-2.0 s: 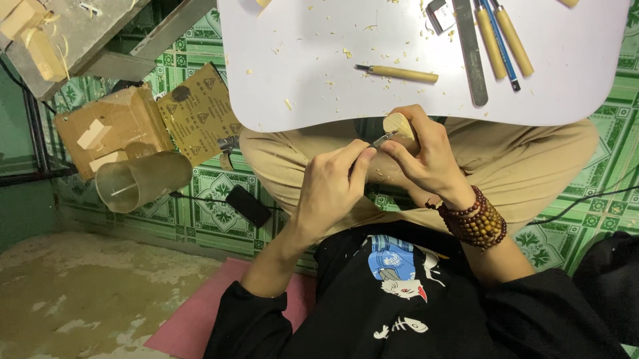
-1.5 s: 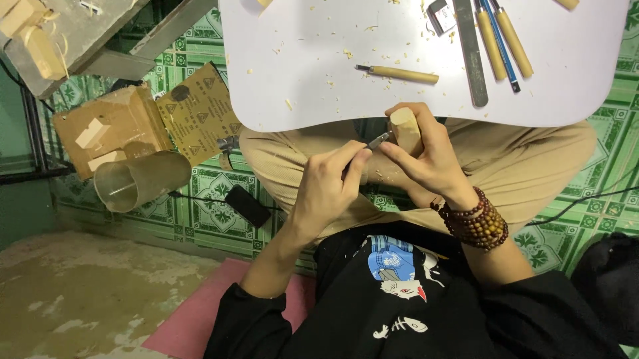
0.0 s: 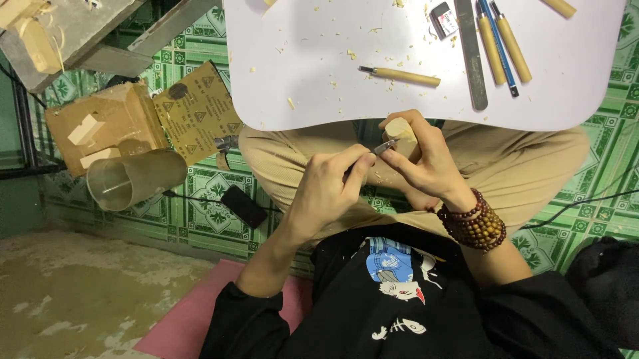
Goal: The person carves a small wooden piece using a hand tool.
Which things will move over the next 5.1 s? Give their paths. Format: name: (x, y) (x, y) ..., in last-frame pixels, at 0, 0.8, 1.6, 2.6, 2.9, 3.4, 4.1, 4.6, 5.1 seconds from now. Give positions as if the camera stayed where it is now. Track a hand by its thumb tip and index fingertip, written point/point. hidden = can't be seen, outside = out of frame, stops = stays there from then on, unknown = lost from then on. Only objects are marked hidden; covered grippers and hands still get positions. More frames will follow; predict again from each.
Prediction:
small faceted wooden workpiece: (402, 136) (405, 134) (409, 135) (401, 141) (401, 139) (404, 136) (404, 135) (401, 136) (395, 148)
left hand: (369, 156)/(369, 169) (373, 153)/(373, 158) (375, 153)/(375, 161) (374, 155)/(374, 165) (373, 154)/(371, 167) (374, 154)/(375, 164) (373, 154)/(378, 164) (373, 152)/(379, 162) (369, 145)/(373, 157)
right hand: (380, 150)/(382, 121) (387, 144)/(391, 131) (389, 150)/(392, 122) (380, 153)/(385, 130) (384, 149)/(386, 124) (383, 150)/(388, 118) (380, 145)/(390, 118) (380, 148)/(390, 118) (376, 157)/(385, 145)

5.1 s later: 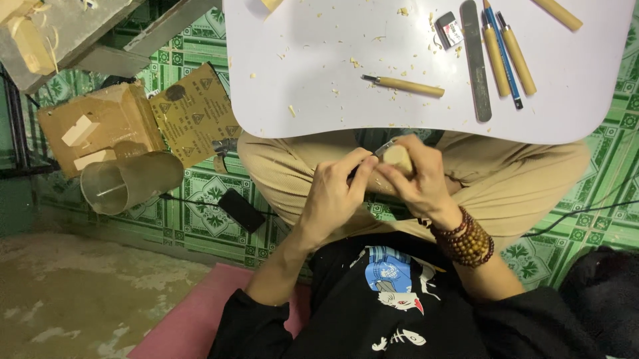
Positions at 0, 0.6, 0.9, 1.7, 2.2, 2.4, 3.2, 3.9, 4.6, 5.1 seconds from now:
small faceted wooden workpiece: (397, 160) (413, 151) (413, 152) (417, 153) (414, 156) (412, 158) (416, 148) (413, 148) (415, 144) (411, 147)
dark-handled metal carving knife: (378, 153) (382, 162) (389, 164) (391, 163) (394, 166) (392, 165) stops
left hand: (373, 159)/(376, 170) (379, 166)/(384, 162) (382, 169)/(389, 168) (387, 169)/(390, 171) (388, 172)/(389, 178) (387, 172)/(386, 178) (387, 169)/(389, 179) (388, 161)/(390, 167) (388, 168)/(388, 176) (388, 167)/(392, 169)
right hand: (378, 168)/(387, 156) (388, 166)/(395, 130) (387, 167)/(396, 132) (397, 162)/(396, 154) (391, 165)/(389, 164) (388, 162)/(387, 167) (394, 165)/(394, 132) (396, 155)/(395, 154) (393, 159)/(397, 124) (390, 160)/(393, 149)

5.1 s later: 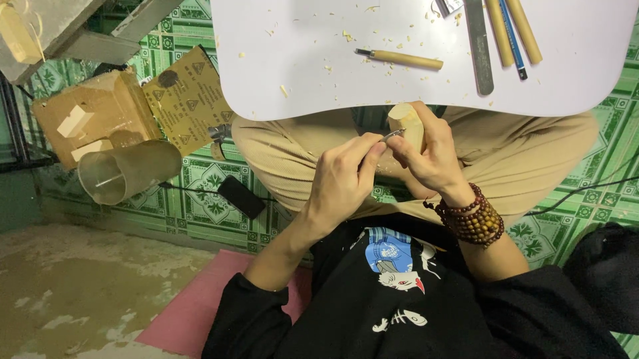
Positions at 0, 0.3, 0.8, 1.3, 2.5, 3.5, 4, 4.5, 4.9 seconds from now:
right hand: (385, 138)/(388, 126) (387, 137)/(391, 134) (387, 137)/(385, 112) (388, 142)/(388, 117) (386, 140)/(391, 126) (387, 140)/(390, 132) (384, 146)/(391, 127) stops

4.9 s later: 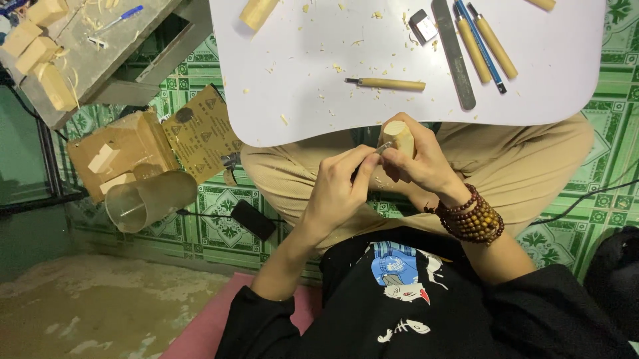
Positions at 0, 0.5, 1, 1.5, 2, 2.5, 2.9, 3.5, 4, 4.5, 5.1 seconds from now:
right hand: (380, 150)/(379, 141) (377, 155)/(378, 137) (378, 149)/(380, 144) (377, 159)/(382, 137) (377, 157)/(381, 137) (376, 155)/(383, 137) (378, 158)/(385, 137) (378, 157)/(382, 134) (378, 153)/(383, 132) (375, 150)/(380, 143) (383, 161)/(380, 124)

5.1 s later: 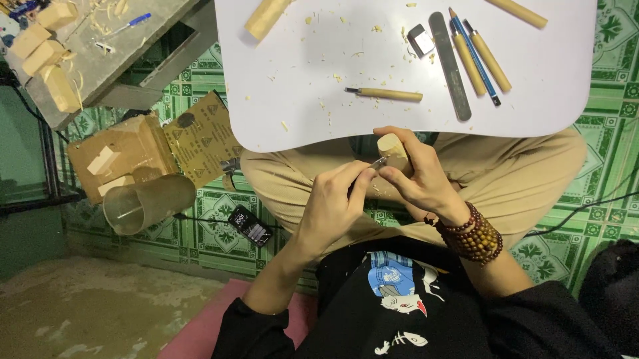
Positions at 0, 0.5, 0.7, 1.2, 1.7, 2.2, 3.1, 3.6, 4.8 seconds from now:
right hand: (381, 171)/(379, 135) (374, 164)/(379, 149) (370, 165)/(373, 151) (375, 176)/(374, 148) (377, 169)/(381, 149) (379, 166)/(381, 161) (378, 167)/(376, 137) (382, 166)/(375, 142) (377, 165)/(373, 144)

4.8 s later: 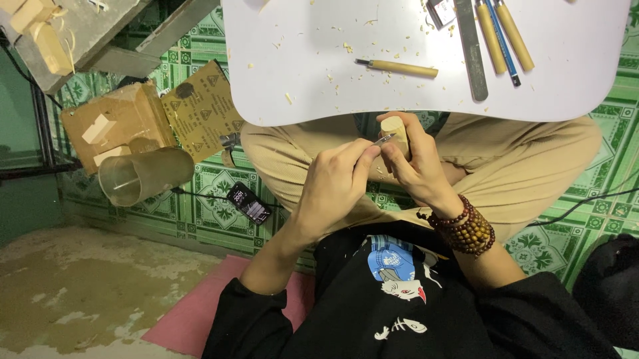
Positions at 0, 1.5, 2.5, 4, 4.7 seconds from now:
small faceted wooden workpiece: (394, 134) (419, 102) (418, 101) (422, 112) (422, 119)
dark-handled metal carving knife: (379, 142) (400, 103) (399, 114) (396, 130) (396, 130)
left hand: (375, 149)/(377, 157) (395, 108)/(396, 124) (396, 120)/(394, 133) (397, 136)/(397, 136) (394, 137)/(396, 135)
right hand: (384, 142)/(381, 120) (401, 102)/(402, 97) (409, 104)/(406, 93) (404, 121)/(405, 97) (401, 122)/(400, 121)

